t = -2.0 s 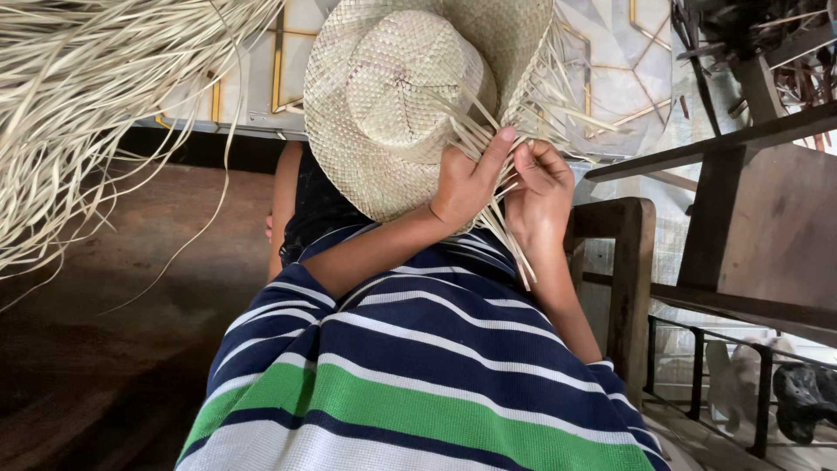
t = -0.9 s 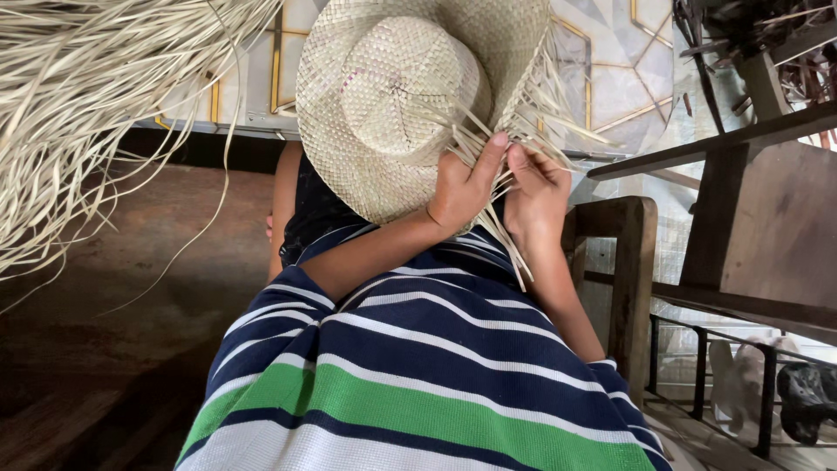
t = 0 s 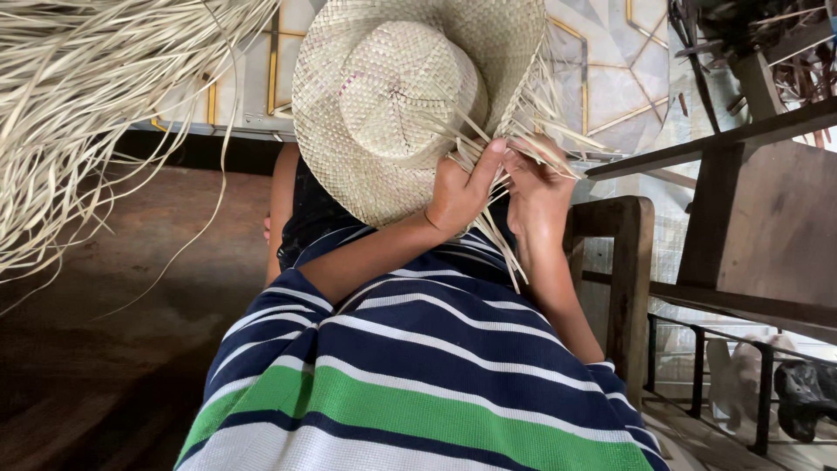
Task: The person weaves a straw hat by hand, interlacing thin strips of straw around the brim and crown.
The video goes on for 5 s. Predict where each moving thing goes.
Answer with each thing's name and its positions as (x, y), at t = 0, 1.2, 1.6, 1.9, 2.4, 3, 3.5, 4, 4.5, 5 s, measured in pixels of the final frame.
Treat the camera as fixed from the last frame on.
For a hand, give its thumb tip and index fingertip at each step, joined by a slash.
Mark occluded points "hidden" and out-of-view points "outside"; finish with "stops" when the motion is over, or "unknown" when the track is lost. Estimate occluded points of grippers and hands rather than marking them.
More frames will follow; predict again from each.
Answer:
woven straw hat: (418, 101) (417, 100) (410, 89) (421, 73) (441, 87) (417, 90) stops
left hand: (510, 135)/(508, 146) (518, 149)/(504, 150) (516, 129)/(518, 107) (516, 115)/(510, 115) (525, 109)/(525, 128) (512, 124)/(510, 140) (505, 136)/(497, 144) (515, 131)/(509, 144) (511, 133)/(503, 151) (518, 132)/(508, 152)
right hand: (506, 147)/(520, 145) (514, 153)/(517, 149) (510, 145)/(512, 144) (511, 140)/(517, 136) (527, 141)/(527, 146) (517, 141)/(519, 141) (508, 147)/(512, 147) (515, 140)/(520, 139) (514, 148)/(521, 141) (518, 141)/(515, 142)

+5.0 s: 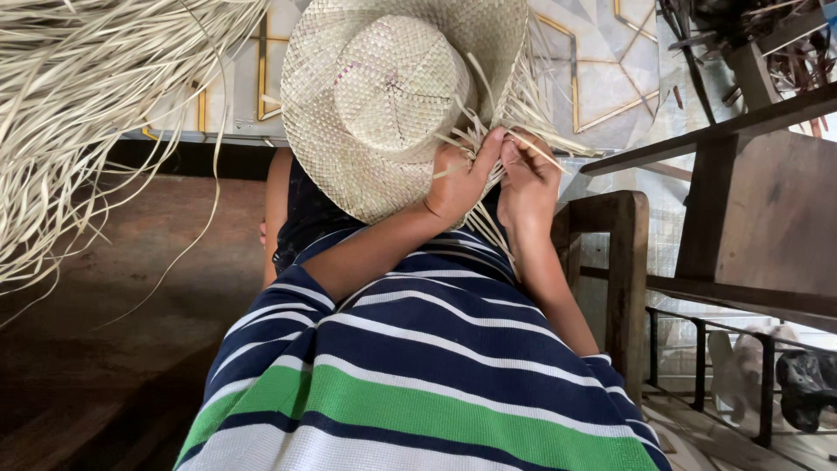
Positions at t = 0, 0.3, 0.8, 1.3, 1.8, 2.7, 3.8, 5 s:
woven straw hat: (403, 98) (404, 97) (400, 99) (381, 96) (384, 101) (389, 105) (389, 108) (479, 53)
left hand: (506, 131)/(498, 151) (510, 136)/(501, 147) (519, 148)/(503, 128) (487, 124)/(479, 145) (487, 132)/(484, 142) (493, 134)/(493, 144) (501, 144)/(484, 161) (537, 89)/(534, 94)
right hand: (507, 140)/(505, 140) (512, 138)/(513, 140) (507, 144)/(514, 143) (480, 153)/(488, 143) (491, 156)/(492, 152) (496, 153)/(508, 137) (497, 150)/(504, 145) (534, 119)/(547, 112)

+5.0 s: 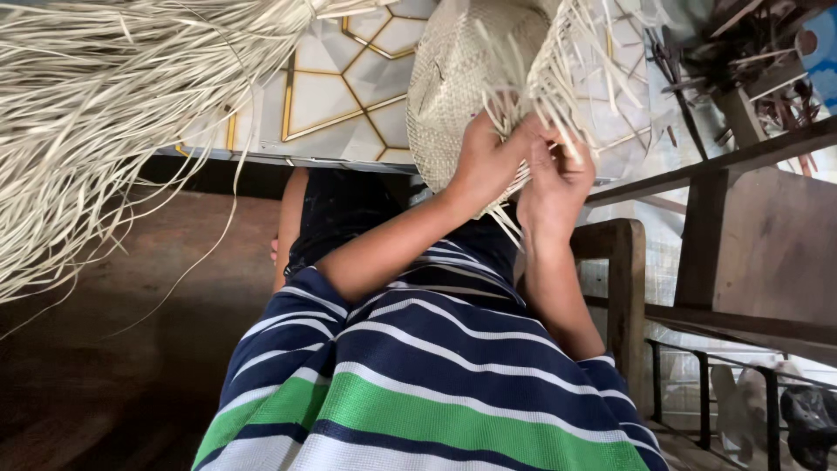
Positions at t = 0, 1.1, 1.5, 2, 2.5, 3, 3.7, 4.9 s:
woven straw hat: (487, 81) (501, 71) (497, 78) (501, 81) (495, 79) (501, 87) stops
left hand: (537, 113)/(535, 117) (543, 84)/(536, 119) (549, 95)/(537, 139) (553, 120)/(551, 143) (541, 125)/(541, 148) (553, 135)/(556, 151) (538, 143)/(548, 161) (551, 154)/(550, 169)
right hand: (535, 140)/(547, 134) (546, 123)/(544, 127) (537, 148)/(562, 131) (552, 150)/(555, 159) (545, 150)/(556, 150) (556, 152)/(565, 141) (551, 150)/(565, 138) (564, 138)/(579, 133)

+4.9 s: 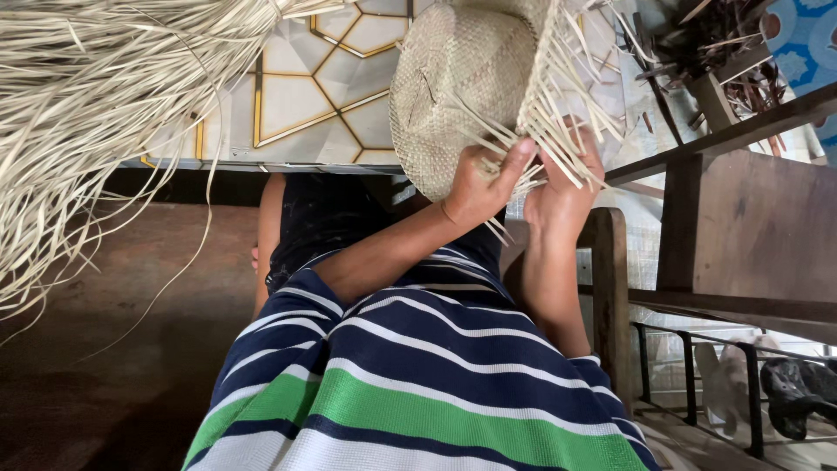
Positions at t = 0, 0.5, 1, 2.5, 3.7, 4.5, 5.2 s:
woven straw hat: (476, 86) (475, 85) (474, 90) (438, 81) (455, 92) stops
left hand: (526, 149)/(527, 164) (518, 132)/(533, 136) (525, 159)/(522, 174) (470, 117)/(479, 111) (515, 134)/(516, 136) (523, 144)/(528, 144) (517, 142)/(518, 149)
right hand: (538, 133)/(553, 128) (529, 168)/(535, 156) (531, 171)/(530, 174) (496, 205)/(525, 195) (520, 172)/(504, 181) (527, 164)/(530, 172) (517, 171)/(519, 172)

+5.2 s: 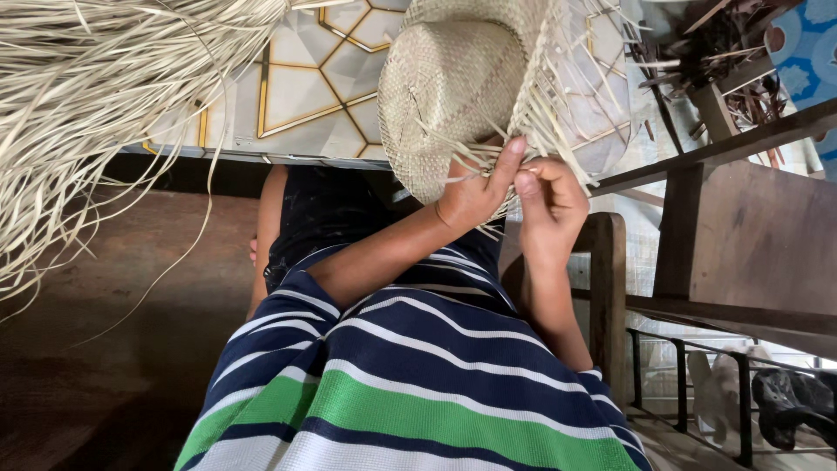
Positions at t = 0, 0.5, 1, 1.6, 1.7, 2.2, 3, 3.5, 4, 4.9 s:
woven straw hat: (467, 92) (468, 93) (461, 88) (463, 84) stops
left hand: (525, 143)/(526, 150) (542, 157)/(538, 158) (528, 132)/(527, 144) (535, 133)/(534, 136) (538, 134)/(535, 135) (526, 117)/(529, 108) (529, 125)/(528, 111) (535, 127)/(532, 129) (549, 135)/(542, 137) (535, 147)/(527, 143)
right hand: (523, 172)/(525, 173) (539, 163)/(539, 170) (513, 180)/(523, 170) (538, 172)/(526, 175) (538, 168)/(527, 172) (547, 160)/(563, 123) (519, 152)/(534, 145) (523, 142)/(535, 143) (535, 149)/(539, 150) (571, 155)/(567, 171)

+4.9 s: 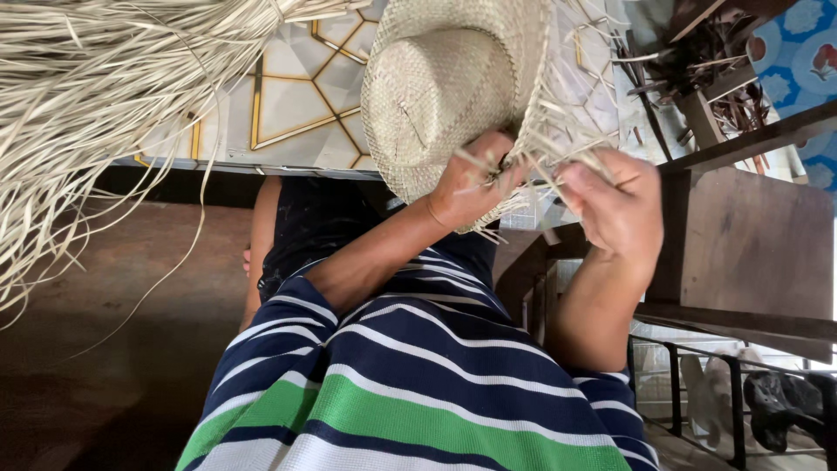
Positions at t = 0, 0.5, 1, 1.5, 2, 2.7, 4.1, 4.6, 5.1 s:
woven straw hat: (454, 92) (451, 89) (405, 50) (420, 63) (431, 58) (448, 74) (465, 77) stops
left hand: (529, 156)/(521, 153) (531, 67)/(498, 109) (456, 87)/(450, 65) (447, 97)/(449, 90) (494, 112)/(474, 109) (471, 100)/(475, 108) (499, 111)/(495, 128) (484, 110)/(483, 129) (501, 121)/(499, 137)
right hand: (565, 165)/(561, 180) (517, 222)/(499, 222) outside (496, 164)/(492, 144) (510, 170)/(531, 112) (476, 154)/(485, 152) (525, 124)/(524, 133) (511, 130)/(526, 129) (526, 134)/(525, 144)

